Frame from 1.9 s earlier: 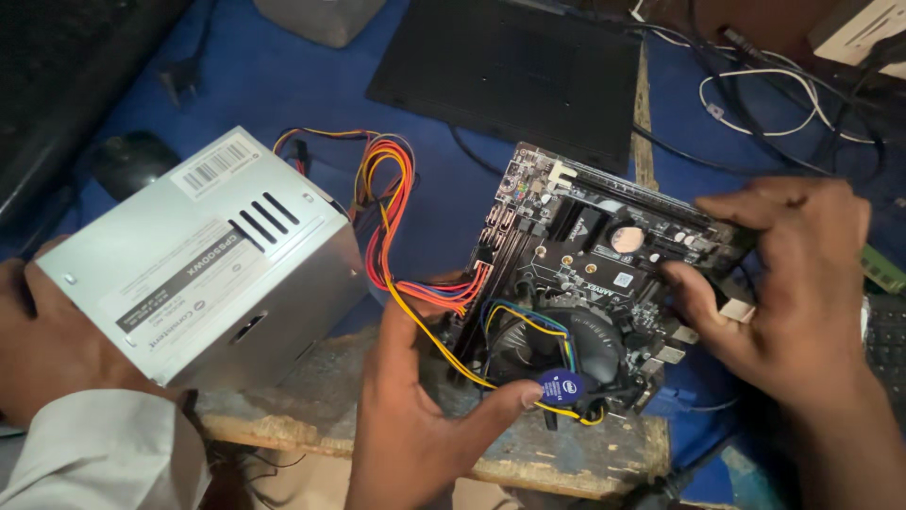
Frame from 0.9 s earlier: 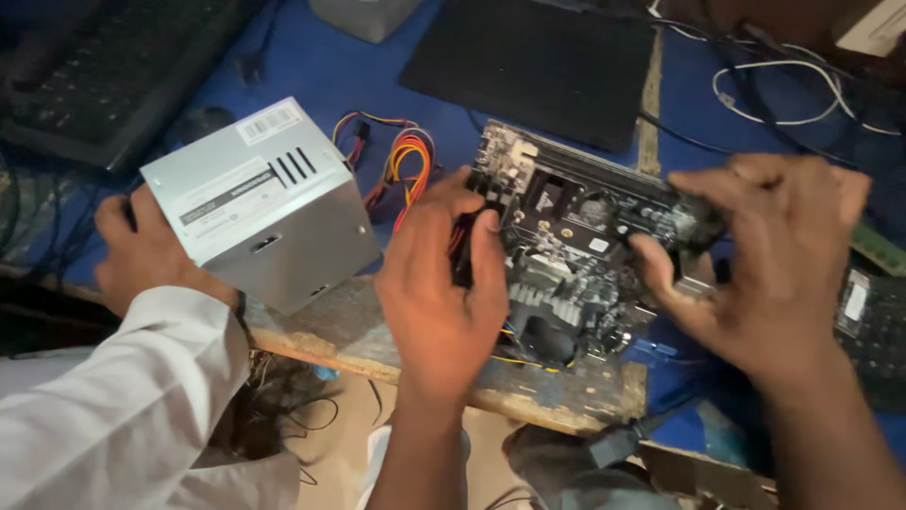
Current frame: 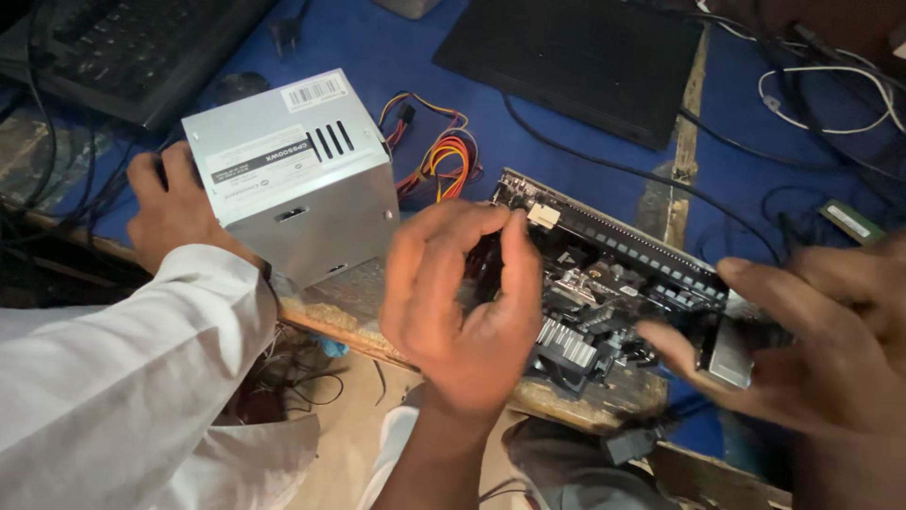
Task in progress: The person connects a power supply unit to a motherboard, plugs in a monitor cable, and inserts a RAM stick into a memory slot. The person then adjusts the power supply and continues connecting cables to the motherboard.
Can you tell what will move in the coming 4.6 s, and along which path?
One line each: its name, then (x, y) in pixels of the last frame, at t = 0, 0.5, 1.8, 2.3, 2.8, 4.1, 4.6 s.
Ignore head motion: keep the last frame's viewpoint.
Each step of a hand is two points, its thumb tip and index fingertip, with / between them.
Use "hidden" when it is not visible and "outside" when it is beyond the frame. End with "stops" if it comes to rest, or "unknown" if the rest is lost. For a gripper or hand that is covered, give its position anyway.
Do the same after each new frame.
black motherboard with CPU fan: (602, 290) (594, 283) (587, 280) (588, 268) (586, 267) (585, 273) (582, 277)
left hand: (514, 215)/(492, 205) (510, 211)/(494, 199) (495, 205)/(483, 215) (488, 207)/(473, 201) (494, 212)/(480, 205) (507, 226)/(501, 228) (481, 220)/(460, 210)
right hand: (672, 334)/(744, 265) (669, 327)/(729, 268) (650, 301)/(724, 254) (658, 289)/(727, 240) (655, 300)/(722, 244) (655, 305)/(719, 251) (656, 311)/(723, 261)

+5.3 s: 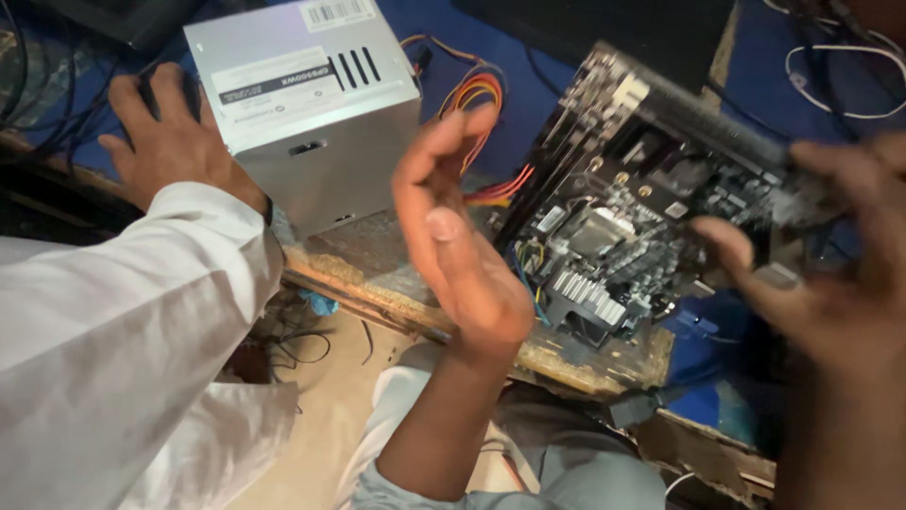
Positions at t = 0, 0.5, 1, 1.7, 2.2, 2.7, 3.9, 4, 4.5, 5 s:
black motherboard with CPU fan: (633, 195) (641, 167) (628, 189) (620, 190) (619, 187) (642, 188) (656, 197) (657, 196) (650, 194) (649, 194)
left hand: (447, 210)/(462, 134) (626, 244)/(595, 224) (562, 219)/(559, 194) (440, 216)/(438, 218) (446, 222)/(432, 222) (568, 156)/(568, 139) (557, 102)/(520, 52) (558, 101)/(520, 50) (563, 110)/(515, 64) (565, 110)/(520, 85)
right hand: (701, 241)/(800, 149) (698, 187)/(755, 131) (683, 189)/(711, 158) (687, 185)/(721, 155) (687, 177)/(727, 152) (725, 203)/(770, 170) (707, 237)/(743, 202) (708, 239)/(744, 204) (703, 240)/(735, 205) (695, 242)/(725, 216)

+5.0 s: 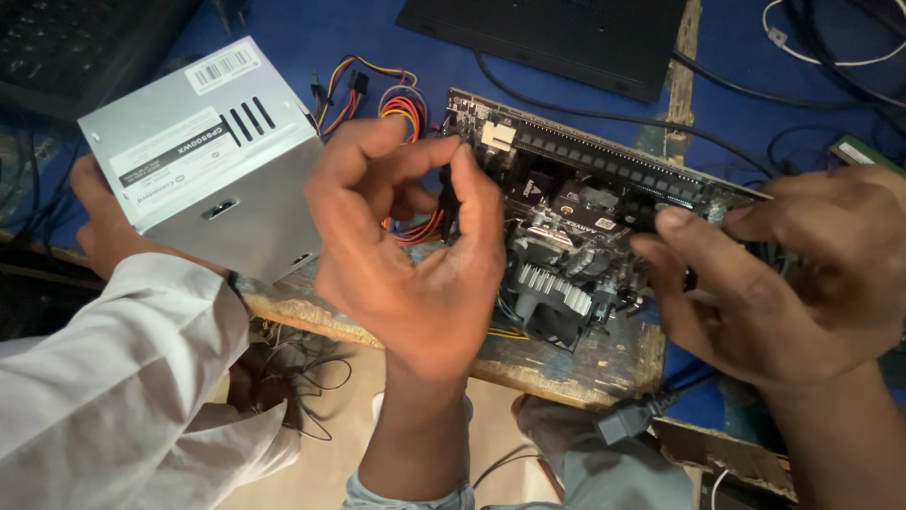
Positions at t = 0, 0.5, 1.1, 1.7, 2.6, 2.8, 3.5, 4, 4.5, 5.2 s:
black motherboard with CPU fan: (573, 215) (574, 211) (581, 214) (576, 219) (570, 222) (571, 225) (569, 186) (563, 194) (572, 191) (562, 197)
left hand: (463, 143)/(394, 137) (458, 131)/(371, 112) (450, 141)/(360, 77) (465, 150)/(374, 92) (458, 142)/(444, 97) (458, 146)/(449, 107) (535, 326)/(525, 176) (479, 266)/(457, 149) (468, 258)/(440, 188) (473, 262)/(440, 208)
right hand: (648, 245)/(665, 222) (651, 248)/(654, 225) (657, 245)/(658, 236) (664, 247)/(658, 239) (646, 261)/(651, 249) (651, 261)/(658, 252) (642, 169)/(653, 153) (629, 176)/(639, 149) (661, 187)/(691, 142) (585, 281)/(596, 135)

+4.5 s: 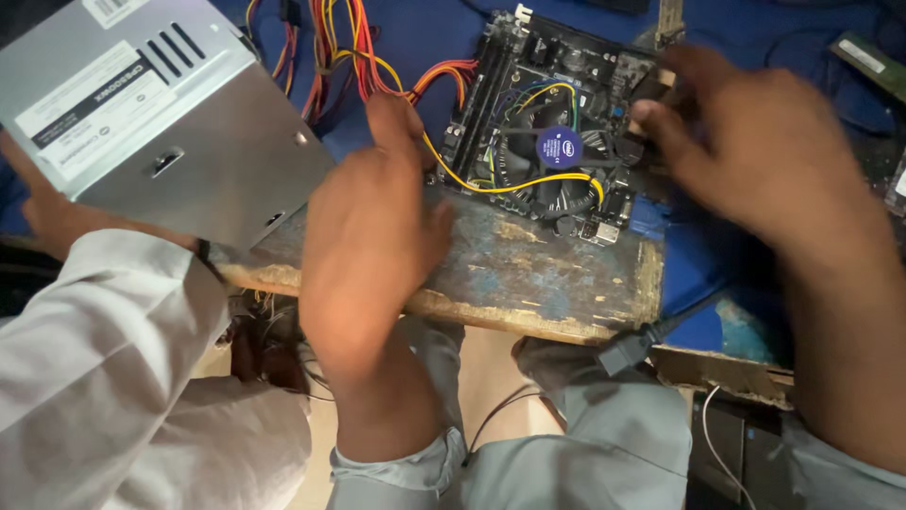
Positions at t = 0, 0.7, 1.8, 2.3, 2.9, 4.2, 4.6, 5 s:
silver power supply unit: (159, 120) (159, 120) (161, 113) (395, 156) (423, 143) (402, 181) (424, 192) (436, 199)
black power cord with plug: (631, 348) (631, 348) (631, 348) (631, 348) (631, 348) (631, 348) (637, 336) (592, 289)
left hand: (441, 206)/(403, 128) (447, 210)/(406, 152) (188, 142)/outside (375, 193)/(229, 60) (490, 239)/(403, 43) (381, 202)/(330, 178) (422, 224)/(444, 100) (438, 222)/(474, 116)
right hand: (644, 115)/(675, 63) (566, 222)/(570, 53) (713, 45)/(723, 47) (699, 47)/(721, 70) (633, 107)/(664, 101) (637, 268)/(670, 186) (646, 342)/(645, 290) (603, 296)/(637, 266)

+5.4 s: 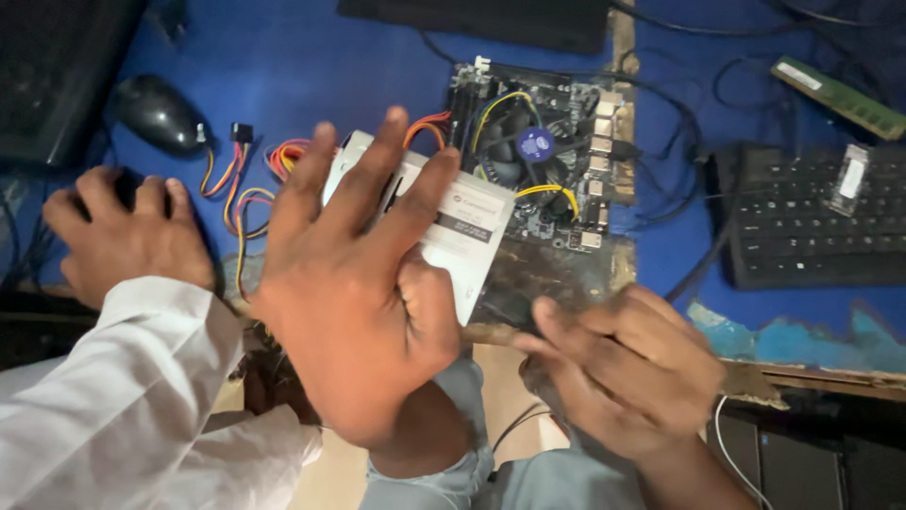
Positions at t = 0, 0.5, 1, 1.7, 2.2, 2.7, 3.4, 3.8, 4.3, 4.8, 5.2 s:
black power cord with plug: (521, 312) (497, 301) (670, 257) stops
metal tweezers: hidden hidden hidden hidden (736, 107) (536, 60) (431, 17) (419, 28) (434, 42) stops
left hand: (419, 254)/(440, 149) (433, 255)/(445, 152) (421, 241)/(422, 166) (100, 198)/(126, 171) (380, 18)/(376, 17) (497, 105)/(509, 45) (444, 28)/(439, 26) (430, 51)/(424, 43) (438, 54)/(435, 41) stops
right hand: (526, 339)/(544, 312) (508, 318)/(526, 280) (624, 157)/(648, 169) (797, 38)/(825, 36) (759, 135)/(770, 103) (581, 93)/(579, 70) (610, 59)/(619, 27) (599, 79)/(597, 65) (589, 92)/(588, 86) (589, 96)/(589, 92) (588, 94)/(591, 94)

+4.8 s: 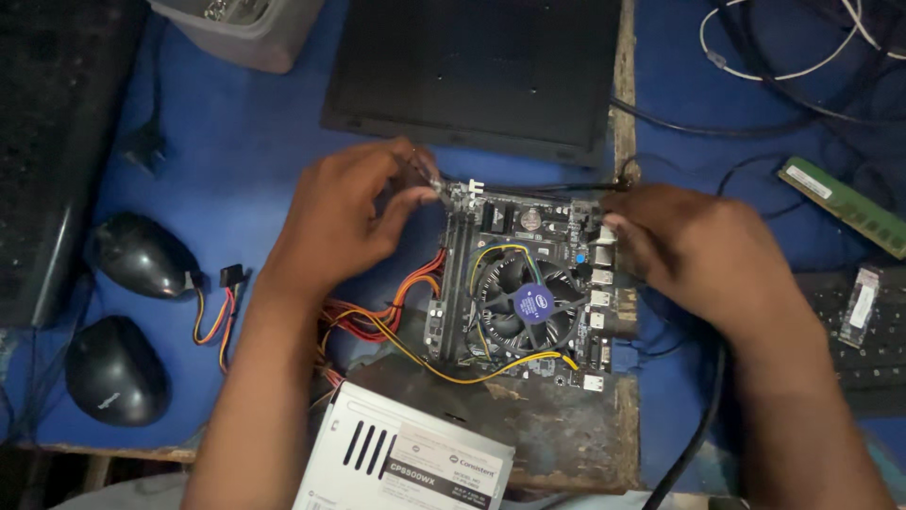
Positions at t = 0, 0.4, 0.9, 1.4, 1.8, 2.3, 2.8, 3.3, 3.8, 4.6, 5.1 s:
metal tweezers: (425, 176) (422, 171) (424, 179) (432, 180) (434, 178) (435, 184) (438, 198) (432, 181) (450, 182) (462, 182) (473, 180)
left hand: (434, 193)/(420, 176) (434, 195)/(422, 175) (438, 200)/(425, 177) (442, 201)/(429, 175) (442, 200)/(428, 174) (445, 203)/(432, 181) (447, 209)/(432, 186) (443, 201)/(427, 181) (445, 200)/(436, 182) (452, 201)/(443, 184) (459, 203)/(453, 179)

